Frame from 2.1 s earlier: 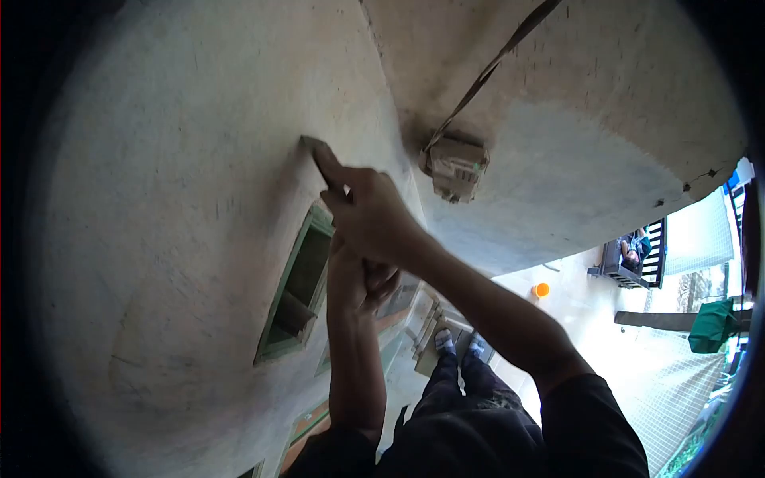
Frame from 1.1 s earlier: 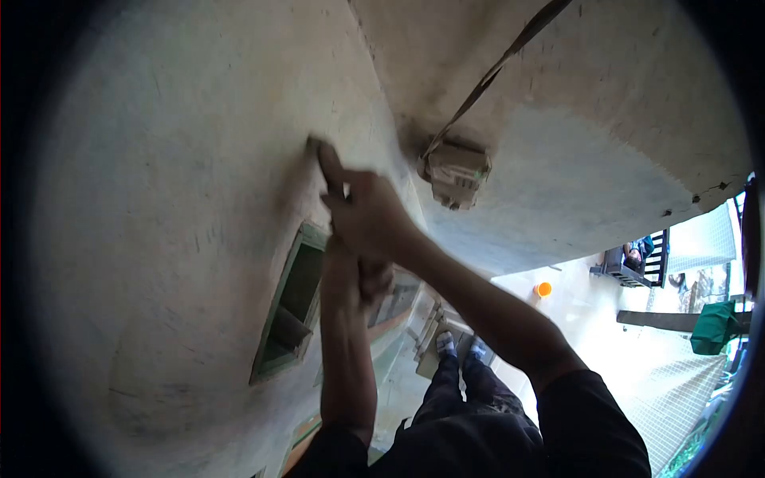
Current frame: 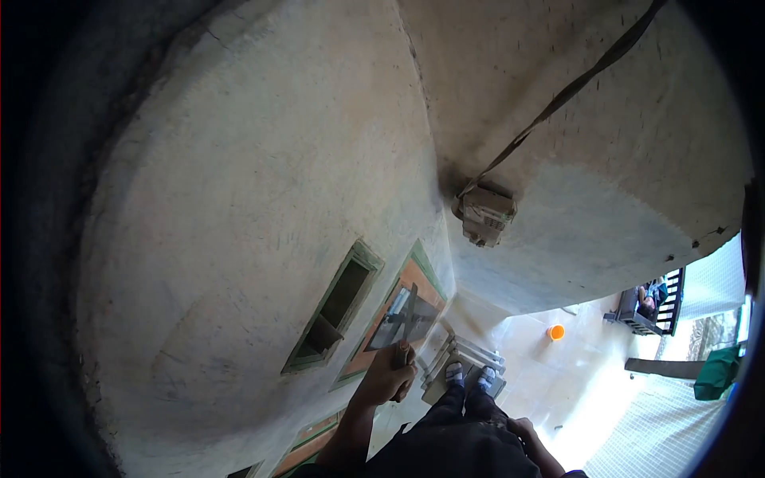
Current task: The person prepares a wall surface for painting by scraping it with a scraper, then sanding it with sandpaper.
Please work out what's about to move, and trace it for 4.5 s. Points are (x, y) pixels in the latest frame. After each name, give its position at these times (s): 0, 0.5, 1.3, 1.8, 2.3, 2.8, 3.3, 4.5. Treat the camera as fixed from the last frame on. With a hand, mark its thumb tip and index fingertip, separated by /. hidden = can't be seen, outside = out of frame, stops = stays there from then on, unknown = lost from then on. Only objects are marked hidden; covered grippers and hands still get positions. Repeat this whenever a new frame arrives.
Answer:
metal scraper with dark handle: (404, 338) (334, 329) (345, 284) (382, 207) (386, 189) (378, 208) (380, 199) (394, 162)
left hand: (412, 372)/(406, 365) (360, 361)/(346, 354) (368, 296)/(378, 302) (396, 188)/(416, 198) (412, 172)/(404, 188) (397, 184)/(403, 203) (401, 172)/(398, 192) (405, 139)/(416, 155)
right hand: (508, 420)/(512, 428) (504, 422)/(508, 428) (477, 365)/(476, 363) (410, 271)/(408, 213) (417, 258)/(409, 208) (409, 265)/(402, 212) (406, 254)/(405, 198) (424, 218)/(412, 167)

